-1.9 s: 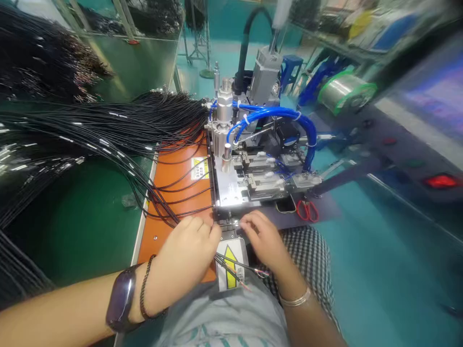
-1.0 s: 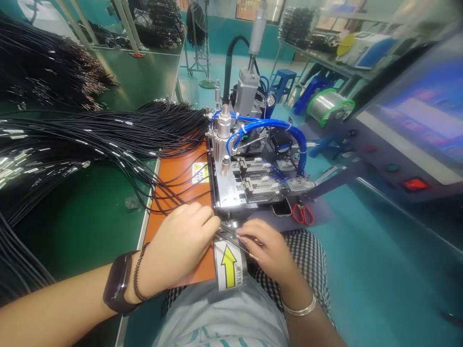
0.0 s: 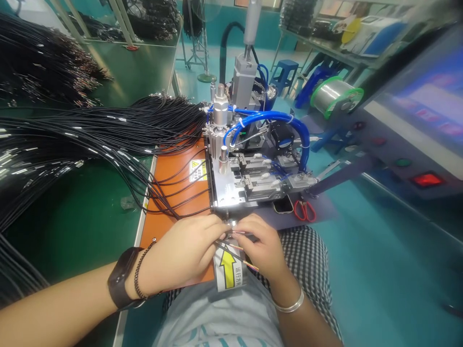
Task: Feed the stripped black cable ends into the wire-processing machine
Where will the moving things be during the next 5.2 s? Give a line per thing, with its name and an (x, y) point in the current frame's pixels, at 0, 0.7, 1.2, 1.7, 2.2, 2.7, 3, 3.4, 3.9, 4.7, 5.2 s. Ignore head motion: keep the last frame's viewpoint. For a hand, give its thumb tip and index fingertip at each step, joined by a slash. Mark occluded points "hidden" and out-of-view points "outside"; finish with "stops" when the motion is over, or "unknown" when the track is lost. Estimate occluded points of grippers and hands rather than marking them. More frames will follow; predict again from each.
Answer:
left hand: (215, 237)/(228, 238) (209, 229)/(216, 233) (213, 232)/(214, 238) (216, 233)/(230, 225) (213, 234)/(231, 225) (212, 234)/(232, 225) (212, 235)/(235, 225) (211, 233)/(223, 227) (214, 235)/(221, 231) (206, 241)/(211, 245) (203, 240)/(211, 241)
right hand: (234, 232)/(231, 235) (233, 230)/(229, 228) (234, 230)/(226, 231) (237, 226)/(240, 232) (239, 226)/(239, 229) (240, 223)/(240, 222) (239, 220)/(239, 227) (238, 219)/(236, 219) (237, 220)/(239, 224) (238, 258)/(229, 261) (239, 250)/(232, 256)

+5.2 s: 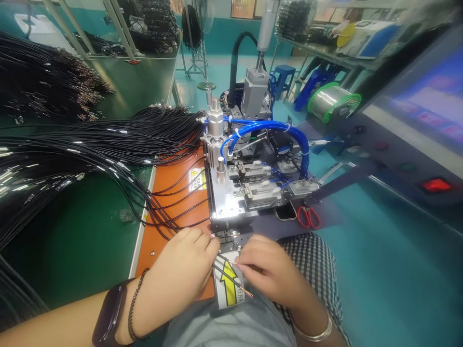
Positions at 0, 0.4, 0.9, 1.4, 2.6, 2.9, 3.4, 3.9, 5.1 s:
bunch of black cables with stripped ends: (153, 208) (155, 207) (154, 212) (154, 211) (160, 206) (162, 204) (163, 206) stops
left hand: (202, 254)/(211, 255) (215, 250)/(230, 236) (215, 244)/(219, 245) (214, 251)/(215, 255) (215, 242)/(234, 235) (215, 243)/(234, 234) (212, 246)/(235, 234) (209, 248)/(234, 235) (217, 249)/(231, 236)
right hand: (239, 265)/(233, 272) (243, 245)/(237, 247) (237, 255)/(230, 256) (237, 245)/(232, 250) (241, 236)/(241, 240) (242, 238)/(243, 241) (241, 232)/(238, 232) (241, 232)/(240, 236) (241, 231)/(234, 227)

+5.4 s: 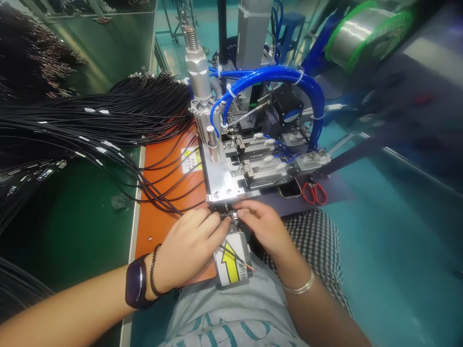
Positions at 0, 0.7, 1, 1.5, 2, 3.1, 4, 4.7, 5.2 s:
bunch of black cables with stripped ends: (151, 194) (147, 197) (141, 193) (143, 186) (137, 199) (138, 211) (153, 195) (153, 199) (152, 201)
left hand: (217, 233)/(230, 220) (199, 241)/(212, 223) (192, 241)/(205, 236) (208, 241)/(230, 230) (217, 229)/(221, 232) (216, 231)/(216, 234) (216, 229)/(234, 217) (208, 230)/(234, 218) (218, 231)/(229, 220)
right hand: (238, 212)/(232, 208) (244, 212)/(246, 212) (244, 278)/(230, 296) (233, 242)/(220, 244) (239, 228)/(233, 228) (234, 224)/(229, 223) (242, 216)/(243, 223) (240, 215)/(239, 218) (241, 213)/(235, 208)

